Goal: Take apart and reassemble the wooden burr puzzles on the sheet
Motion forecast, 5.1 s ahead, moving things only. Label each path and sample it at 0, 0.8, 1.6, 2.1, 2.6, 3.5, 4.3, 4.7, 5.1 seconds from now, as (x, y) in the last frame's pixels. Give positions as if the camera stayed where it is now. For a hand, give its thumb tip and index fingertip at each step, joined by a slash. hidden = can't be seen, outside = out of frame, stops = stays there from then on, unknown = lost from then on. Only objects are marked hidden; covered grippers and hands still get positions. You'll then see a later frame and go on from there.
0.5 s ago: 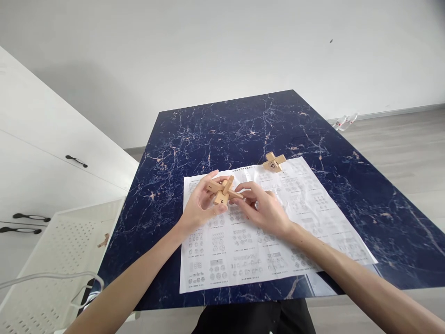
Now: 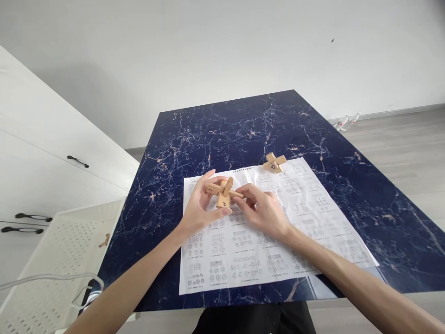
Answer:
flat slotted wooden slat: (228, 186) (225, 191) (228, 189) (228, 189) (228, 188) (224, 200) (225, 200) (226, 199) (230, 207)
flat notched wooden slat: (222, 190) (221, 196) (223, 194) (223, 193) (219, 191) (223, 202) (223, 203) (223, 204) (231, 183)
slotted wooden slat marked 3: (223, 197) (221, 193) (224, 199) (224, 199) (223, 197) (226, 201) (228, 202) (228, 201) (235, 183)
left hand: (230, 213)/(218, 172) (229, 214)/(221, 174) (235, 220)/(224, 178) (233, 219)/(225, 180) (233, 215)/(223, 177) (241, 225)/(226, 180) (244, 229)/(226, 181) (241, 226)/(236, 197) (235, 212)/(236, 206)
right hand: (235, 198)/(237, 199) (235, 205)/(233, 202) (237, 199)/(237, 198) (237, 199)/(237, 200) (235, 197)/(234, 195) (238, 194)/(246, 209) (235, 194)/(243, 213) (235, 193)/(242, 212) (244, 181)/(244, 197)

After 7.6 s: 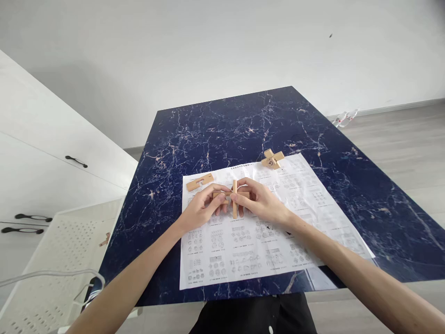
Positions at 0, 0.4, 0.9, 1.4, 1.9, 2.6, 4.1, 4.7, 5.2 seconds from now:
flat notched wooden slat: (230, 197) (230, 197) (228, 194) (228, 193) (228, 194) (227, 195) (219, 191) (211, 183) (198, 188)
slotted wooden slat marked 3: (235, 199) (236, 199) (239, 194) (243, 193) (244, 194) (240, 198) (250, 182) (249, 184) (229, 197)
left hand: (226, 195)/(232, 193) (225, 194)/(230, 193) (222, 191)/(226, 191) (222, 189)/(225, 190) (222, 191)/(224, 192) (219, 191)/(224, 195) (219, 191)/(220, 186) (208, 192)/(210, 189) (233, 208)/(234, 193)
right hand: (228, 198)/(233, 194) (229, 196)/(235, 193) (231, 190)/(239, 189) (236, 188)/(242, 188) (236, 189)/(243, 187) (242, 194)/(234, 190) (248, 175)/(243, 180) (246, 174)/(241, 183) (233, 193)/(228, 192)

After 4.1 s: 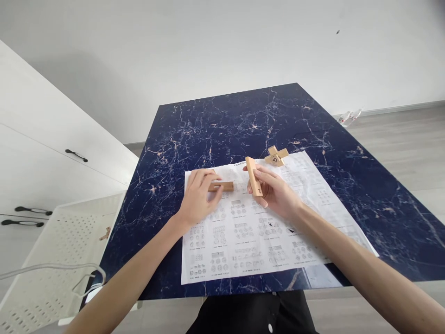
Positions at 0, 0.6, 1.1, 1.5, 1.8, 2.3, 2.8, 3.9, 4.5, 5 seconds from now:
flat slotted wooden slat: (201, 177) (201, 177) (201, 177) (201, 177) (201, 177) (209, 172) hidden hidden (185, 180) (195, 177)
flat notched wooden slat: (221, 186) (213, 178) (201, 182) (201, 182) (201, 182) (212, 179) (211, 182) hidden (181, 188) (184, 188)
slotted wooden slat marked 3: (254, 177) (252, 179) (230, 192) (225, 195) (220, 192) (214, 189) (210, 190) (208, 192) (207, 192) (185, 196)
left hand: (221, 187)/(222, 181) (210, 187)/(212, 185) (235, 204)/(237, 189) (235, 200)/(230, 189) (229, 194)/(226, 183) (224, 188)/(216, 171) (215, 187)/(217, 179) (213, 186)/(217, 173) (215, 185)/(219, 180) (218, 186)/(220, 180)
right hand: (252, 170)/(246, 176) (249, 170)/(245, 179) (236, 188)/(231, 188) (237, 187)/(233, 183) (235, 189)/(229, 181) (236, 187)/(234, 184) (237, 188)/(235, 184) (238, 186)/(235, 186) (247, 180)/(244, 179) (263, 169)/(263, 160)

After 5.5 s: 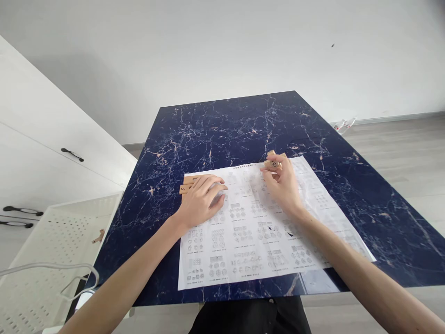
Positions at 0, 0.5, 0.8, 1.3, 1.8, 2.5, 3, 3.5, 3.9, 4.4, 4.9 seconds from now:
chunky wooden burr cross: (274, 163) (248, 171) (228, 194) (228, 191) (224, 190) (230, 199) stops
notched wooden block marked 2: (272, 156) (249, 165) (230, 187) (227, 183) (224, 183) (230, 193) (231, 189) (227, 186) (229, 191) (228, 192) (234, 191)
left hand: (223, 195)/(228, 192) (226, 196)/(229, 187) (237, 207)/(234, 181) (233, 201)/(228, 178) (231, 203)/(224, 179) (238, 215)/(232, 183) (239, 216)/(235, 181) (234, 210)/(232, 179) (237, 213)/(237, 187) (238, 218)/(236, 186) (236, 214)/(232, 183)
right hand: (265, 172)/(267, 162) (255, 174)/(256, 175) (246, 196)/(247, 199) (244, 184)/(242, 182) (239, 186)/(240, 186) (237, 191)/(251, 208) (238, 199)/(253, 207) (237, 198)/(248, 207) (237, 202)/(251, 210) (236, 201)/(250, 209) (237, 196)/(242, 209)

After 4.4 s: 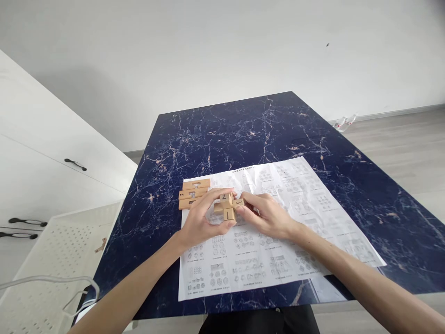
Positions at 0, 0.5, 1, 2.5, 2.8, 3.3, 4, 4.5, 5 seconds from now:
chunky wooden burr cross: (229, 206) (228, 205) (228, 206) (227, 204) (227, 204) (227, 208) (227, 213) (225, 216) (224, 215)
notched wooden block marked 2: (225, 199) (231, 198) (232, 198) (232, 211) (231, 200) (227, 212) (225, 206) (222, 209) (222, 208)
left hand: (238, 224)/(234, 191) (236, 221)/(230, 188) (237, 221)/(230, 190) (240, 233)/(227, 181) (239, 224)/(228, 182) (235, 222)/(234, 199) (222, 200)/(226, 222) (226, 195)/(234, 224) (225, 197)/(232, 218)
right hand: (235, 207)/(250, 215) (235, 202)/(242, 215) (235, 204)/(238, 214) (236, 204)/(234, 211) (236, 207)/(231, 205) (236, 213)/(240, 216) (236, 214)/(235, 212) (237, 213)/(244, 219) (235, 212)/(241, 219)

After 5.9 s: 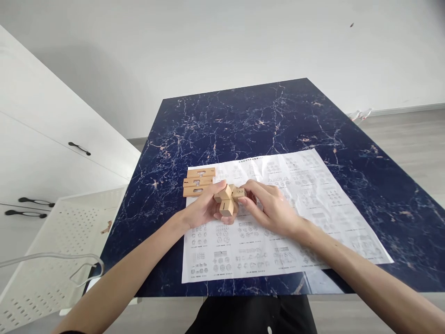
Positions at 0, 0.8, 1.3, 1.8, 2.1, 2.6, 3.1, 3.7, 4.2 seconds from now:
chunky wooden burr cross: (228, 201) (231, 201) (230, 201) (234, 195) (231, 193) (230, 190) (238, 189) (236, 188) (235, 186)
notched wooden block marked 2: (223, 193) (229, 191) (231, 191) (233, 186) (234, 184) (251, 172) hidden hidden hidden
left hand: (229, 178)/(233, 210) (232, 179)/(240, 209) (229, 177)/(242, 207) (233, 181)/(229, 207) (232, 180)/(229, 206) (230, 178)/(233, 199) (236, 186)/(241, 199) (236, 187)/(242, 192) (234, 184)/(242, 193)
right hand: (240, 197)/(242, 203) (243, 192)/(249, 204) (238, 200)/(244, 203) (238, 194)/(255, 202) (239, 191)/(249, 201) (255, 173)/(256, 187) (246, 180)/(252, 189) (251, 177)/(251, 182) (242, 191)/(242, 188)

